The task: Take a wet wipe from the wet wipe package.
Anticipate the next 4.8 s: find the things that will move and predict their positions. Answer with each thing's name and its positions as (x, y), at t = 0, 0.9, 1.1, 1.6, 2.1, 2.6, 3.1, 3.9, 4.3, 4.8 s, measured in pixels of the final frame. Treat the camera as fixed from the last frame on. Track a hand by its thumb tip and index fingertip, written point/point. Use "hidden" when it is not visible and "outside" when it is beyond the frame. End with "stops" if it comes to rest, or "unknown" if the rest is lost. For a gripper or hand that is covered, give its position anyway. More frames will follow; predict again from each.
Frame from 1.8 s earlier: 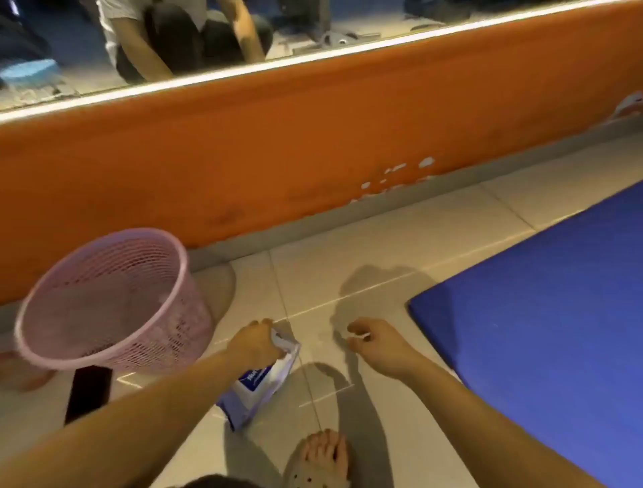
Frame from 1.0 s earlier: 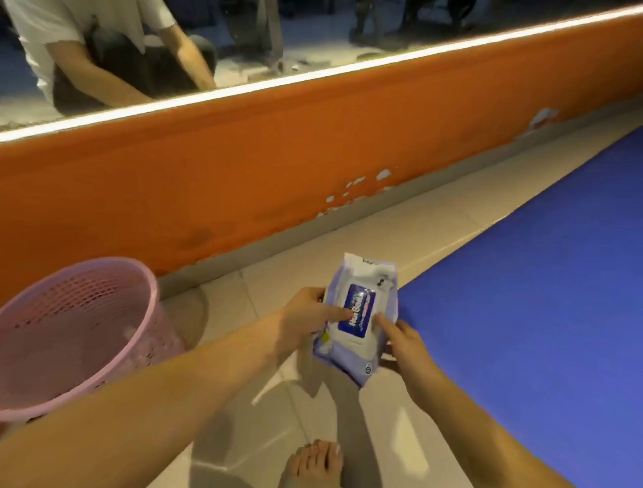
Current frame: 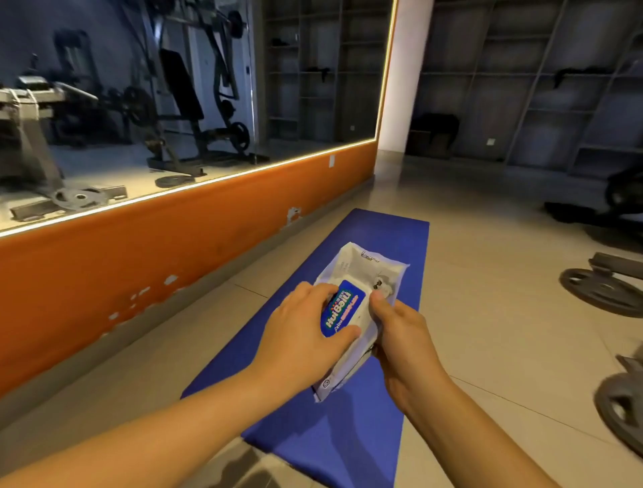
white and lavender wet wipe package: (356, 317) (378, 341) (380, 337) (392, 345) (420, 331) (399, 327) (391, 326) (394, 320) (397, 323) (396, 328)
left hand: (362, 325)/(341, 283) (317, 307)/(313, 270) (358, 318)/(365, 295) (384, 327)/(385, 321) (394, 355)/(393, 355) (373, 334)/(381, 321) (375, 318)/(374, 320) (375, 318)/(373, 315) (382, 321)/(376, 317) (367, 320)/(372, 318)
right hand: (372, 291)/(359, 293) (404, 310)/(395, 311) (402, 307)/(394, 302) (400, 304)/(396, 302) (431, 296)/(427, 291) (412, 295)/(409, 286) (400, 299)/(398, 283) (403, 290)/(406, 280) (404, 292)/(406, 288) (410, 291)/(409, 288)

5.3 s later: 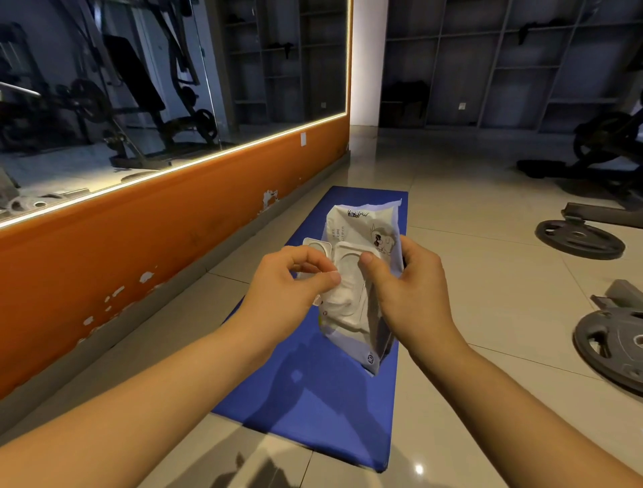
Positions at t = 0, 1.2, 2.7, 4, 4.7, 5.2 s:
white and lavender wet wipe package: (360, 282) (352, 282) (354, 297) (349, 310) (345, 327) (322, 313)
white wet wipe: (340, 291) (335, 290) (320, 274) (269, 357) (278, 365) (256, 352)
left hand: (336, 276)/(336, 276) (339, 279)/(340, 278) (308, 249)/(312, 254) (326, 297)/(328, 295) (333, 298)/(337, 300) (305, 278)/(309, 280)
right hand: (365, 252)/(363, 245) (353, 256)/(352, 254) (352, 275)/(360, 253) (338, 297)/(362, 259) (339, 292)/(392, 234) (333, 294)/(320, 273)

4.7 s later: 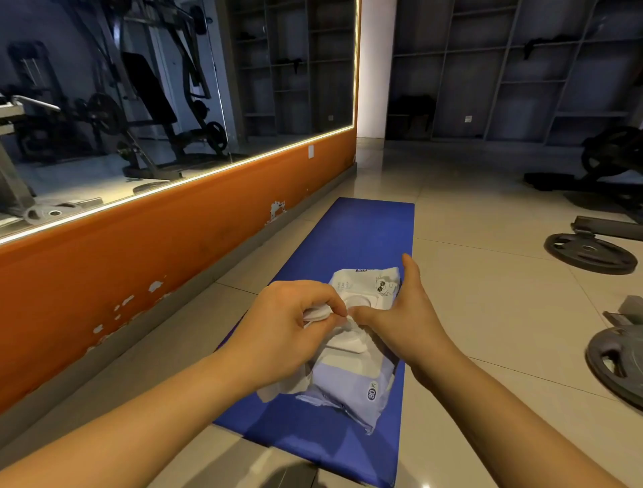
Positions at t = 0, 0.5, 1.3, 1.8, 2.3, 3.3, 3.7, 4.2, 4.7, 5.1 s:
white and lavender wet wipe package: (354, 342) (331, 329) (327, 314) (334, 328) (332, 318) (346, 320) (355, 317) (359, 313) (332, 321) (232, 340)
white wet wipe: (287, 380) (265, 366) (250, 365) (270, 373) (274, 364) (285, 380) (289, 375) (281, 377) (250, 409) (90, 411)
left hand: (342, 314)/(346, 315) (314, 293)/(318, 295) (311, 271)/(316, 275) (325, 275)/(326, 280) (318, 269)/(319, 275) (340, 288)/(332, 291) (318, 266)/(305, 278) (337, 290)/(315, 293) (316, 322)/(298, 325) (155, 334)/(139, 322)
right hand: (347, 307)/(400, 249) (342, 310)/(329, 288) (327, 304)/(314, 284) (338, 294)/(321, 300) (349, 296)/(325, 293) (337, 303)/(348, 259) (354, 294)/(360, 274) (385, 264)/(366, 269) (329, 305)/(331, 286) (230, 330)/(231, 329)

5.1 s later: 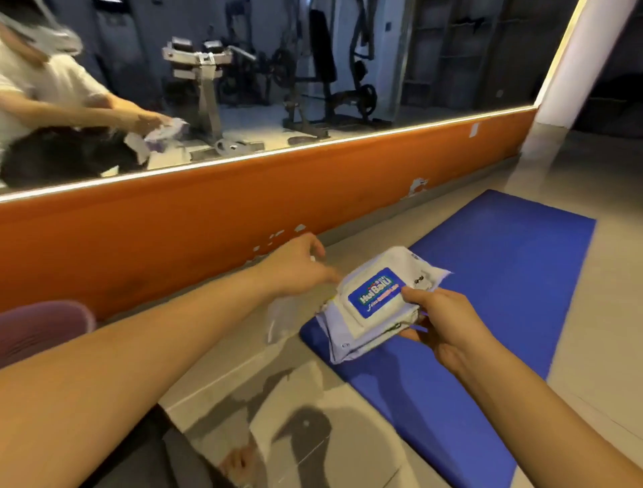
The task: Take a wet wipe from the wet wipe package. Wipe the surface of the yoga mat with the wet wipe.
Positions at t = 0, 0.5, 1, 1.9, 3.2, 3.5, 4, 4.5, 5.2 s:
white and lavender wet wipe package: (377, 301) (237, 349) (217, 370) stops
white wet wipe: (282, 314) (190, 301) (259, 271) (410, 297) (398, 414) (398, 375) (334, 451) outside outside
blue yoga mat: (482, 297) (482, 297) (482, 297) (482, 297) (467, 320) (483, 310) (473, 342) (453, 383) (415, 401)
left hand: (340, 272)/(326, 257) (197, 264)/(214, 259) (253, 247)/(266, 239) (408, 298)/(396, 300) (420, 399)/(406, 414) (425, 368)/(414, 365) (366, 441)/(354, 450) outside outside
right hand: (399, 293)/(400, 293) (245, 334)/(243, 328) (263, 273)/(251, 287) (421, 301)/(419, 298) (506, 412)/(517, 414) (525, 385)/(529, 381) (497, 450)/(498, 450) outside outside

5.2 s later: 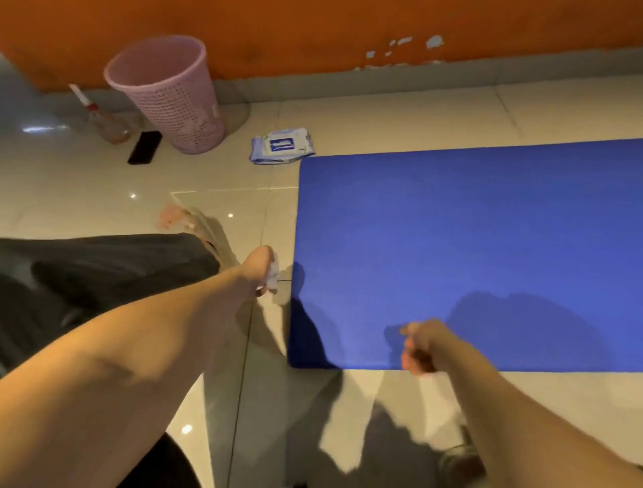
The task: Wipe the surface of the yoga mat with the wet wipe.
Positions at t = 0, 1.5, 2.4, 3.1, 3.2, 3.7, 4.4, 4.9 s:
white wet wipe: (272, 274) (295, 251) (296, 257) (297, 279) (297, 265) (293, 301) (295, 280) (290, 324)
left hand: (273, 260)/(276, 267) (290, 260)/(291, 259) (288, 260)/(290, 257) (293, 282)/(293, 280) (296, 267)/(292, 265) (295, 312)/(285, 311) (294, 279)/(289, 286) (291, 330)/(288, 326)
right hand: (407, 339)/(410, 343) (353, 301)/(351, 264) (353, 301)/(351, 265) (354, 303)/(351, 266) (355, 303)/(351, 266) (354, 304)/(352, 267) (353, 303)/(352, 266) (359, 303)/(353, 266)

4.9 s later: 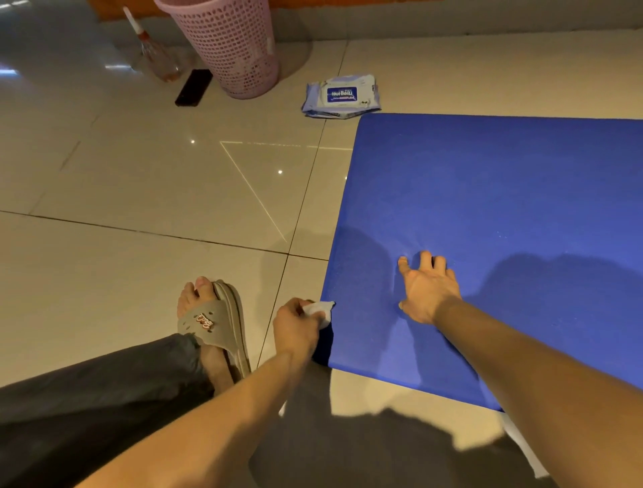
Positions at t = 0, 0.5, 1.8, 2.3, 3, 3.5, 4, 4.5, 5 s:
white wet wipe: (320, 312) (323, 317) (307, 330) (310, 348) (318, 348) (318, 356) (390, 378) (366, 366) (320, 351)
left hand: (319, 319)/(316, 314) (321, 324)/(309, 323) (309, 329)/(301, 334) (310, 348)/(303, 357) (317, 353)/(310, 338) (315, 361)/(311, 357) (388, 378)/(387, 381) (364, 366)/(367, 370) (320, 350)/(318, 347)
right hand: (406, 302)/(405, 256) (402, 303)/(405, 257) (404, 300)/(405, 256) (400, 300)/(404, 255) (433, 343)/(449, 308) (428, 363)/(443, 311) (428, 363)/(442, 306) (429, 361)/(442, 306) (436, 361)/(443, 306)

